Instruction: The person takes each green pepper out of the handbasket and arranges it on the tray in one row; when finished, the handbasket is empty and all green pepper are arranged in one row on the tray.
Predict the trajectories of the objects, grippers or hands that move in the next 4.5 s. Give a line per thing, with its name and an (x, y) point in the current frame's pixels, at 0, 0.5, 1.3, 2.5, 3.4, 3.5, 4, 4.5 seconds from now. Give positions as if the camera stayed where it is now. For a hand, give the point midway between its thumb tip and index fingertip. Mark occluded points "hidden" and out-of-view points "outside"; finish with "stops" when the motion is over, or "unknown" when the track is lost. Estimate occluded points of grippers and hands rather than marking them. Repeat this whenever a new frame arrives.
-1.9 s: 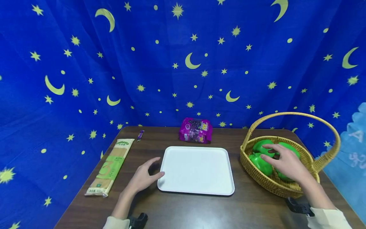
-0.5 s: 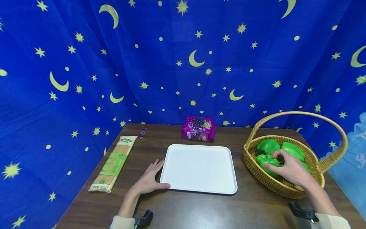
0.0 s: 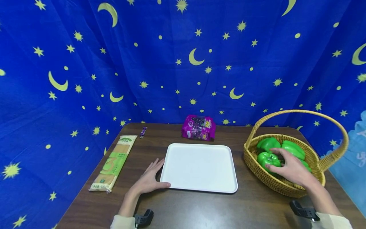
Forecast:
green bell pepper: (269, 162) (269, 162) (269, 162) (269, 160) (273, 159) (273, 158) (270, 155) (261, 152)
right hand: (267, 158) (266, 157) (262, 157) (266, 159) (271, 154) (271, 153) (269, 149) (259, 147)

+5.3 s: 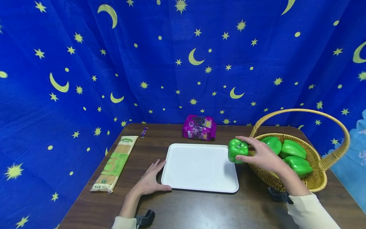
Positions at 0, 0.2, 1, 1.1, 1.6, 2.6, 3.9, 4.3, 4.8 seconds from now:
green bell pepper: (238, 151) (232, 152) (214, 153) (212, 153) (210, 153) (204, 151) (186, 145) (179, 143) (175, 143)
right hand: (235, 148) (229, 150) (211, 150) (208, 150) (208, 151) (205, 150) (186, 143) (179, 141) (175, 141)

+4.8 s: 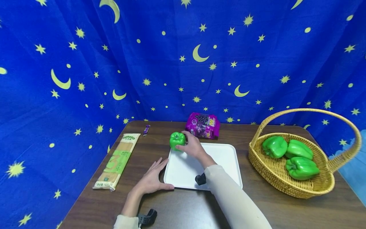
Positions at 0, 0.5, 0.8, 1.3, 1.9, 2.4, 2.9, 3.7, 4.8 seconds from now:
right hand: (178, 139) (181, 138) (186, 140) (204, 144) (231, 149) (249, 146) (258, 143) (265, 147) (267, 141)

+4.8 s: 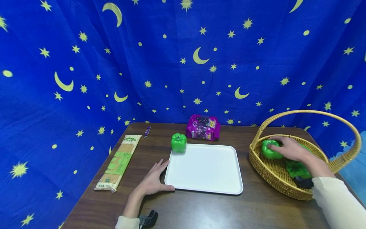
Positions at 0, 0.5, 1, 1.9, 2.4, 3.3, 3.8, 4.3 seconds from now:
green bell pepper: (272, 149) (267, 152) (265, 153) (265, 153) (267, 150) (270, 148) stops
right hand: (267, 142) (262, 148) (260, 155) (261, 154) (265, 148) stops

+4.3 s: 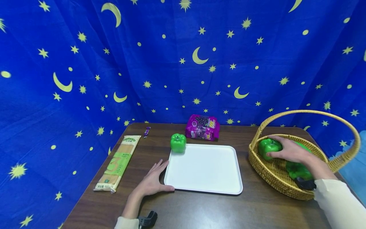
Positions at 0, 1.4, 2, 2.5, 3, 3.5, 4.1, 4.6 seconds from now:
green bell pepper: (269, 149) (271, 149) (270, 149) (265, 153) (250, 156) (229, 153) (222, 155) (223, 155)
right hand: (266, 145) (269, 145) (268, 145) (262, 149) (246, 153) (226, 153) (219, 155) (223, 155)

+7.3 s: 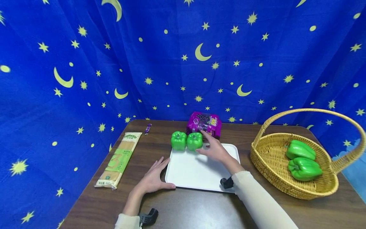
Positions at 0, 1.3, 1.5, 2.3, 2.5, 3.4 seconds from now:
green bell pepper: (301, 151) (301, 151) (301, 151) (298, 150) (296, 150) (292, 147)
right hand: (197, 140) (243, 151) (258, 152) (284, 141) (286, 141) (288, 143)

